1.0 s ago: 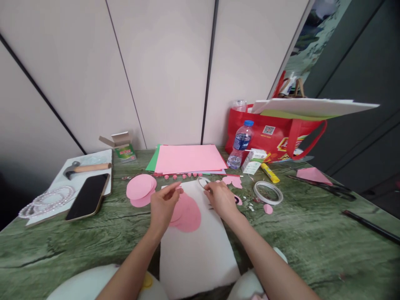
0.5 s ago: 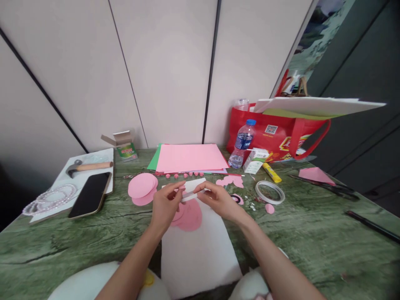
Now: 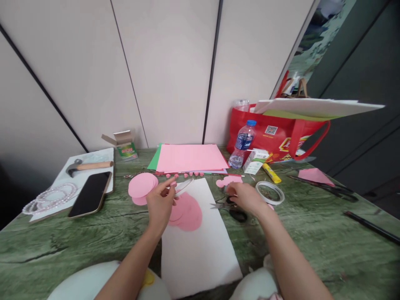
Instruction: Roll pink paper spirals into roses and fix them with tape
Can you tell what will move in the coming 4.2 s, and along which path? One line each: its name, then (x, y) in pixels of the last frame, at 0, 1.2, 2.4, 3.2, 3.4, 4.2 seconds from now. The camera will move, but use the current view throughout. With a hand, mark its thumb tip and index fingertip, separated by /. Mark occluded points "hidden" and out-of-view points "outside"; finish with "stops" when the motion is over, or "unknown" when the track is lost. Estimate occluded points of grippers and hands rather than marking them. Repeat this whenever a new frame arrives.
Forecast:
thin white tape roll: (183, 187) (178, 186) (188, 196) (188, 202) stops
small black-handled scissors: (229, 207) (199, 200) (220, 194) (213, 199) stops
small rolled pink paper rose: (173, 184) (170, 184) (180, 190) (189, 192) stops
left hand: (176, 185)/(175, 176) (173, 185)/(171, 178) (181, 191)/(185, 184) (192, 193)/(194, 187) stops
right hand: (234, 198)/(226, 193) (200, 206)/(193, 186) (229, 199)/(217, 189) (209, 194)/(207, 195) (209, 195)/(208, 195) (206, 188)/(206, 191)

